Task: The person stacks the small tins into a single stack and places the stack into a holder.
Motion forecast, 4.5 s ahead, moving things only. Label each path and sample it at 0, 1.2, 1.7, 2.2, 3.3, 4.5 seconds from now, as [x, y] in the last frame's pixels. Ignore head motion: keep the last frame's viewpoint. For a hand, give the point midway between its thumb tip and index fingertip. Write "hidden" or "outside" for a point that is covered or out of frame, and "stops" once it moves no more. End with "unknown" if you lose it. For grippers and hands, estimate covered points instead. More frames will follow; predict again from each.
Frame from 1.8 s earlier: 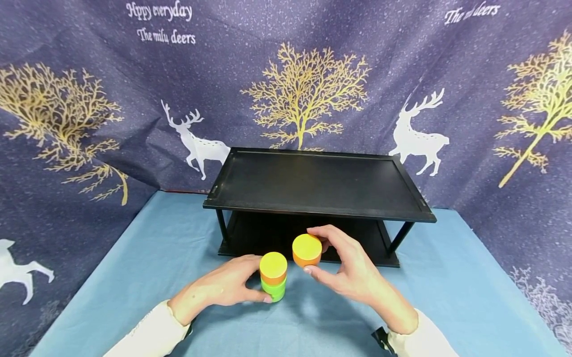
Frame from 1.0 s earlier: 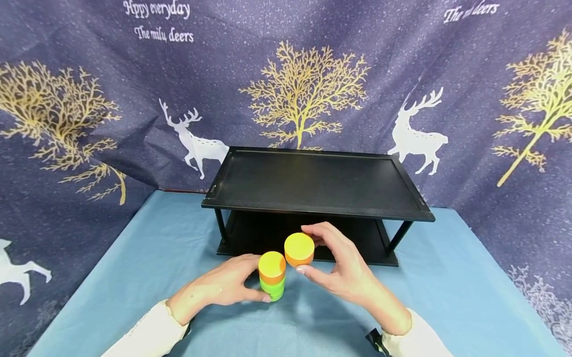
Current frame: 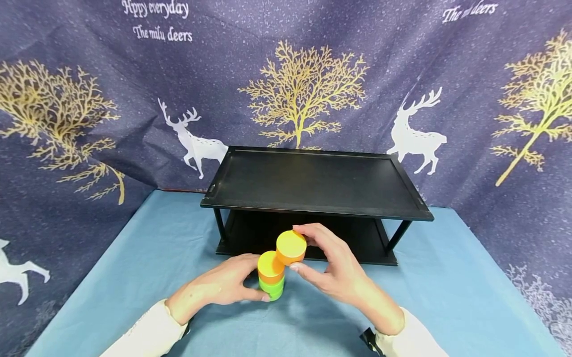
orange tin with yellow top: [290, 247] [281, 250] [278, 251] [274, 253] [271, 256] [271, 257]
right hand: [291, 250] [282, 253] [278, 254] [274, 256] [271, 260] [271, 272]

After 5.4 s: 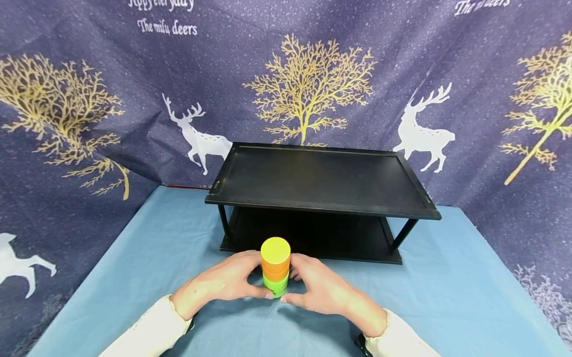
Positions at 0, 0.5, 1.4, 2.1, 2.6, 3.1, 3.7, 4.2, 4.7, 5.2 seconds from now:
orange tin with yellow top: [275, 255] [275, 255] [275, 255] [278, 253] [279, 252] [280, 251] [281, 248] [284, 245] [295, 239] [303, 226]
stack of green and orange tins: [275, 283] [275, 283] [275, 283] [277, 282] [278, 282] [280, 280] [282, 280] [285, 280] [294, 276] [300, 263]
left hand: [276, 283] [274, 284] [273, 287] [274, 287] [277, 286] [277, 286] [280, 286] [284, 290] [292, 283] [298, 271]
right hand: [278, 285] [278, 286] [277, 284] [277, 285] [277, 282] [280, 283] [284, 285] [285, 288] [293, 281] [298, 268]

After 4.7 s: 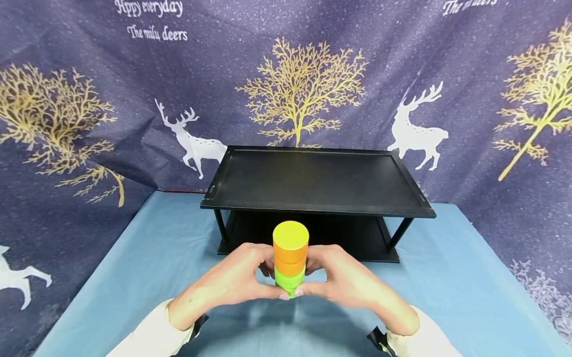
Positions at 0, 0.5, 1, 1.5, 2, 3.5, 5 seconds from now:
orange tin with yellow top: [290, 241] [297, 228] [307, 202] [316, 174] [322, 156] [319, 136] [320, 136]
stack of green and orange tins: [290, 279] [295, 266] [301, 243] [309, 217] [314, 200] [315, 175] [315, 175]
left hand: [289, 286] [294, 273] [298, 252] [305, 227] [311, 212] [312, 188] [312, 188]
right hand: [289, 283] [294, 271] [300, 252] [309, 227] [316, 208] [318, 185] [318, 185]

